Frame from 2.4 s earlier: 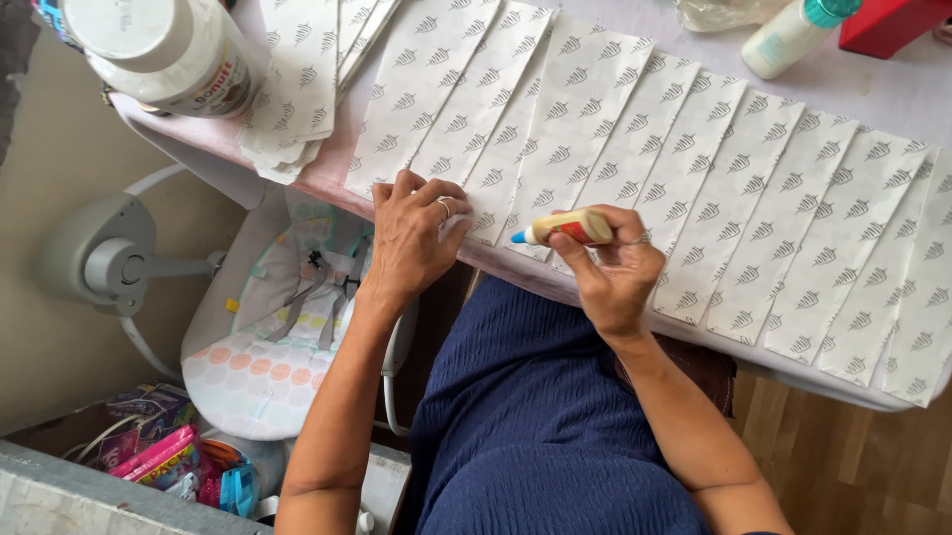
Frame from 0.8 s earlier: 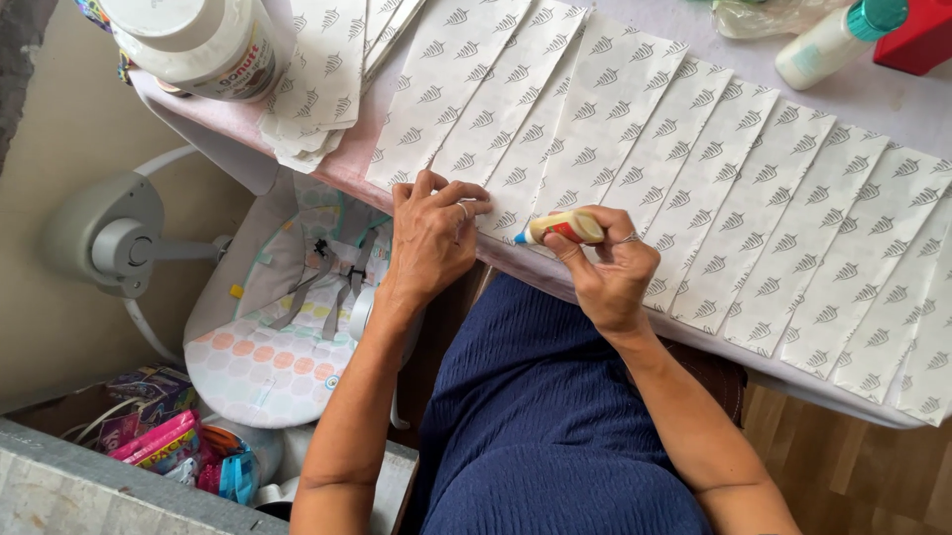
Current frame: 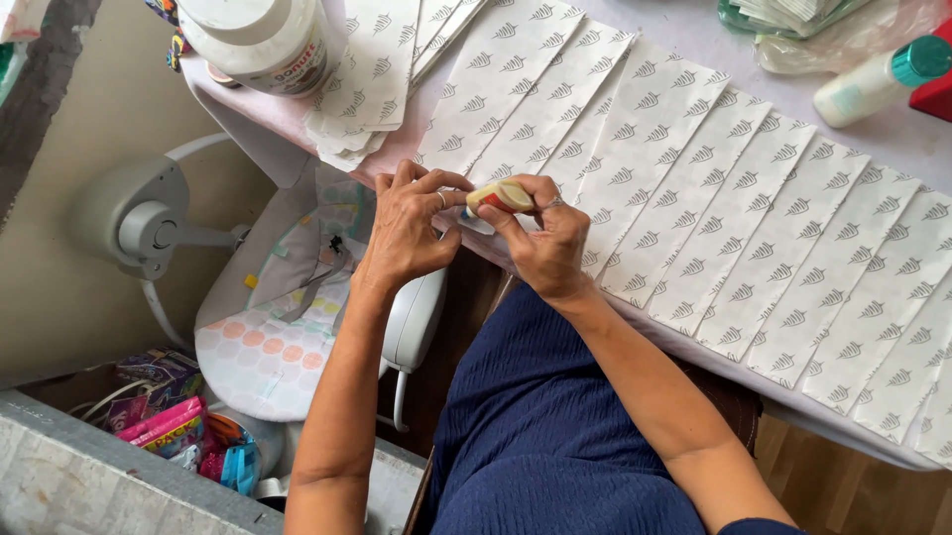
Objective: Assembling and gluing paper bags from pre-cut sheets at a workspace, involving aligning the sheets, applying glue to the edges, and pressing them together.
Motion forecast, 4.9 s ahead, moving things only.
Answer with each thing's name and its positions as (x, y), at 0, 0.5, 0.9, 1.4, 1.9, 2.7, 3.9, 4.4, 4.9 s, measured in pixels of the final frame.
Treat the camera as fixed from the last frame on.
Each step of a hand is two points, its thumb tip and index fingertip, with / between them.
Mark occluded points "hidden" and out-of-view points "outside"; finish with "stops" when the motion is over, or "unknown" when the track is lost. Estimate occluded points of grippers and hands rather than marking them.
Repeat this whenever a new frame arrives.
glue bottle with blue tip: (498, 199) (536, 213) (497, 199) (533, 216) (497, 184) (467, 173) (563, 139) outside outside
left hand: (457, 234)/(473, 210) (469, 221)/(476, 204) (455, 210)/(472, 207) (447, 203)/(472, 205) (424, 184)/(424, 181) (414, 199)/(423, 177) (408, 176)/(430, 169) (501, 188)/(510, 173) (777, 302)/(807, 292)
right hand: (486, 208)/(508, 191) (522, 220)/(546, 205) (489, 208)/(510, 192) (521, 222)/(545, 205) (483, 190)/(504, 171) (451, 180)/(468, 162) (564, 134)/(584, 100) (935, 145)/outside outside

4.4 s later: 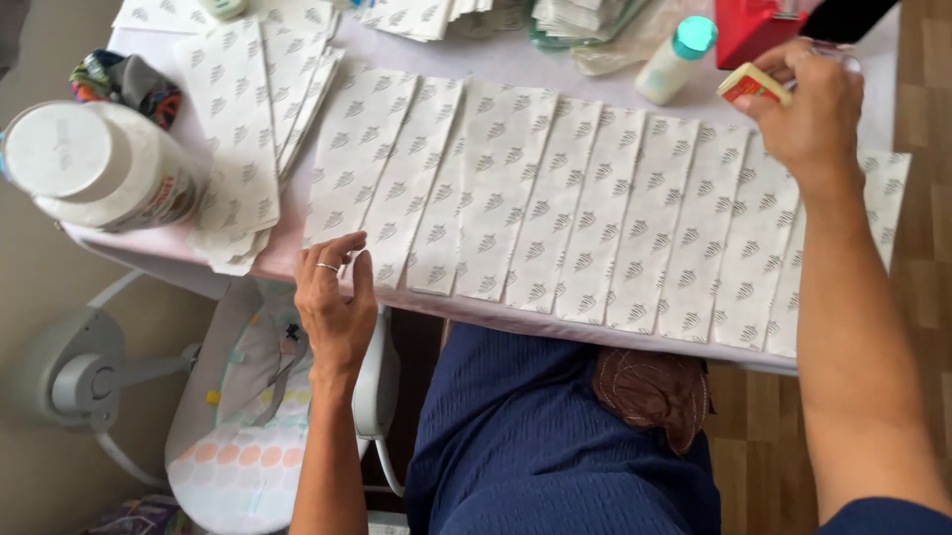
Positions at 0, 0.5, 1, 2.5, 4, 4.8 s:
left hand: (363, 255)/(364, 240) (626, 281)/(642, 266) (863, 368)/(886, 359) (851, 362)/(842, 364) (848, 365)/(876, 356) (826, 366)/(812, 365)
right hand: (730, 102)/(754, 76) (812, 140)/(828, 113) (931, 372)/(947, 350) (917, 363)/(930, 370) (927, 355)/(933, 357) (854, 366)/(858, 360)

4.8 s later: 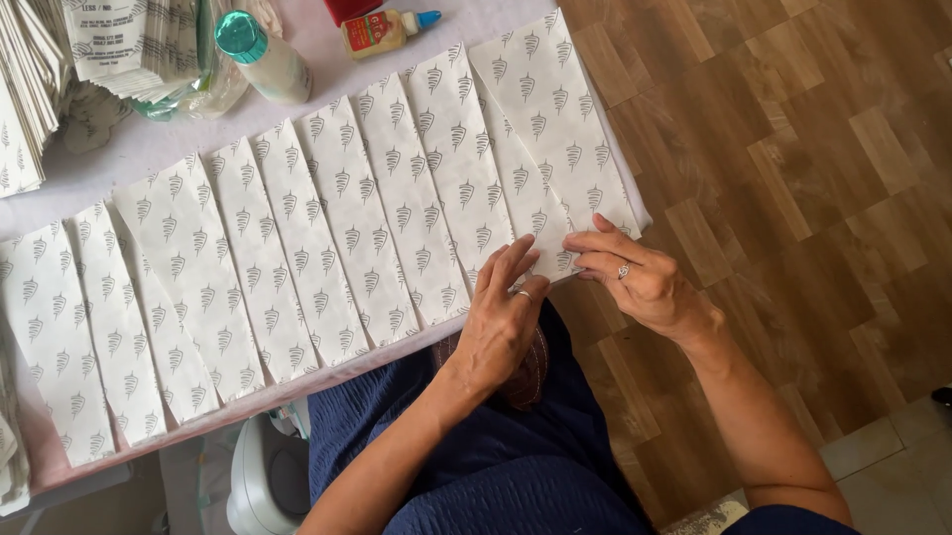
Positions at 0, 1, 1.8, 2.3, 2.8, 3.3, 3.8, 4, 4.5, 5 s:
left hand: (549, 284)/(540, 288) (535, 276)/(537, 268) (534, 278)/(538, 270) (529, 280)/(539, 269) (476, 316)/(475, 293) (488, 308)/(482, 303) (486, 296)/(477, 300) (485, 296)/(472, 295) (498, 289)/(477, 288) (485, 297)/(478, 292)
right hand: (576, 268)/(573, 262) (570, 246)/(577, 251) (567, 247)/(568, 245) (569, 248)/(566, 247) (509, 294)/(501, 282) (512, 293)/(509, 286) (505, 283)/(515, 287) (497, 282)/(509, 274) (505, 275)/(511, 276) (494, 280)/(506, 275)

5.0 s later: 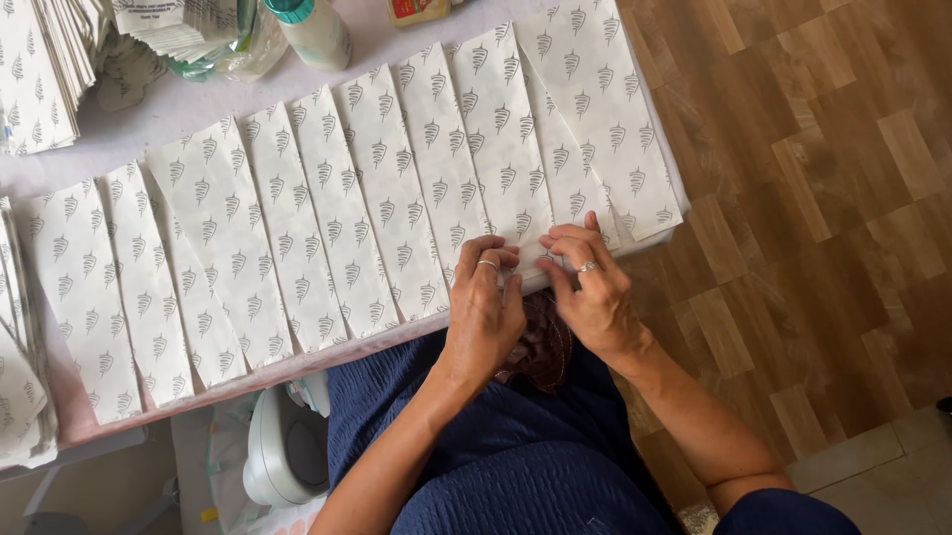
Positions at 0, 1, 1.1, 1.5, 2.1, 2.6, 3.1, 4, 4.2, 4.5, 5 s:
left hand: (520, 277)/(515, 271) (510, 363)/(505, 312) (504, 351)/(508, 305) (489, 343)/(504, 324) (449, 322)/(448, 305) (456, 311)/(453, 306) (458, 297)/(452, 303) (460, 293)/(444, 285) (452, 297)/(445, 291) (446, 303)/(446, 297) (395, 336)/(386, 320)
right hand: (535, 259)/(547, 254) (521, 356)/(524, 320) (527, 352)/(522, 320) (533, 336)/(534, 346) (477, 302)/(465, 289) (488, 296)/(486, 294) (480, 284)/(491, 292) (478, 280)/(480, 275) (475, 282)/(479, 275) (484, 275)/(475, 275) (421, 316)/(412, 312)

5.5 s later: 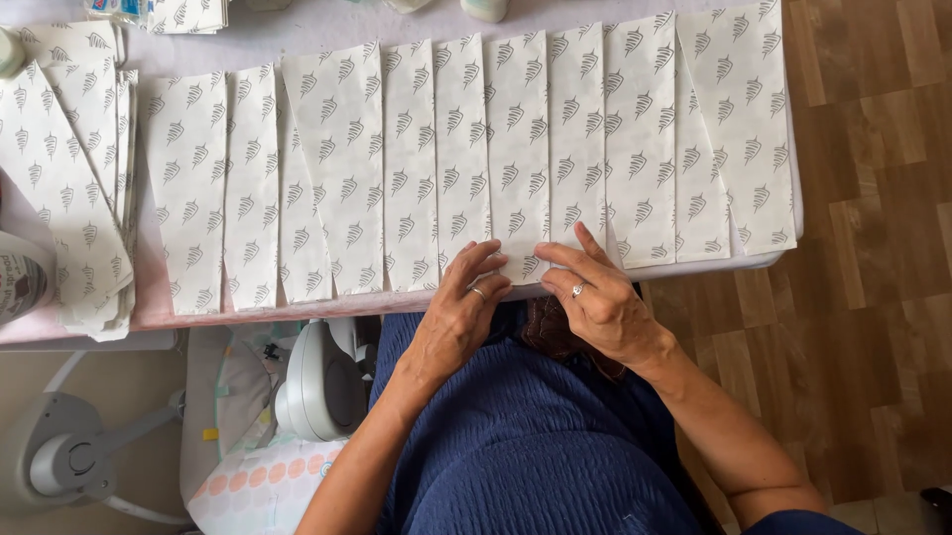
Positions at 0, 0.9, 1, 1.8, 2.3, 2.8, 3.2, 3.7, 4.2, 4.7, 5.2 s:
left hand: (508, 286)/(505, 284) (505, 277)/(497, 270) (524, 273)/(501, 264) (457, 293)/(450, 280) (443, 294)/(438, 292) (444, 284)/(434, 288) (434, 287)/(429, 284) (429, 284)/(434, 282) (385, 301)/(379, 284) (379, 304)/(375, 304) (383, 291)/(367, 290)
right hand: (541, 279)/(544, 280) (537, 268)/(545, 267) (536, 269)/(545, 268) (503, 278)/(490, 270) (476, 288)/(479, 284) (470, 277)/(479, 276) (474, 274)/(474, 267) (473, 275)/(468, 266) (410, 298)/(403, 281) (412, 297)/(417, 295) (411, 289)/(413, 280)

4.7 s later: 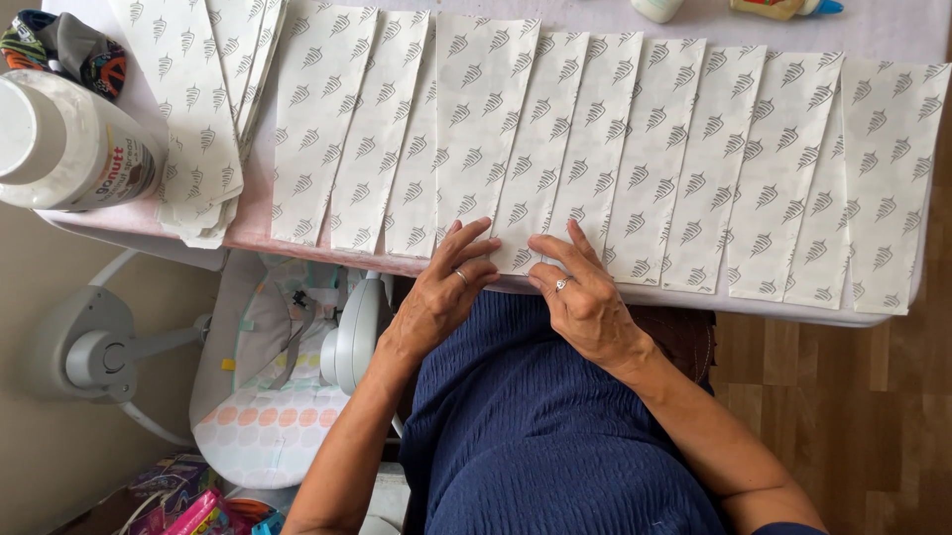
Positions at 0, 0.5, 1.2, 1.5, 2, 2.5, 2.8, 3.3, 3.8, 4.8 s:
left hand: (496, 272)/(491, 271) (500, 260)/(488, 256) (494, 255)/(487, 242) (473, 273)/(468, 262) (435, 263)/(437, 246) (432, 264)/(430, 262) (440, 256)/(430, 263) (437, 250)/(422, 251) (431, 248)/(424, 240) (378, 258)/(378, 254)
right hand: (527, 273)/(533, 272) (523, 265)/(534, 256) (529, 265)/(533, 252) (531, 264)/(524, 249) (466, 269)/(467, 252) (466, 266)/(472, 265) (467, 257)/(477, 265) (468, 259)/(471, 249) (467, 260)/(468, 247) (409, 262)/(409, 254)

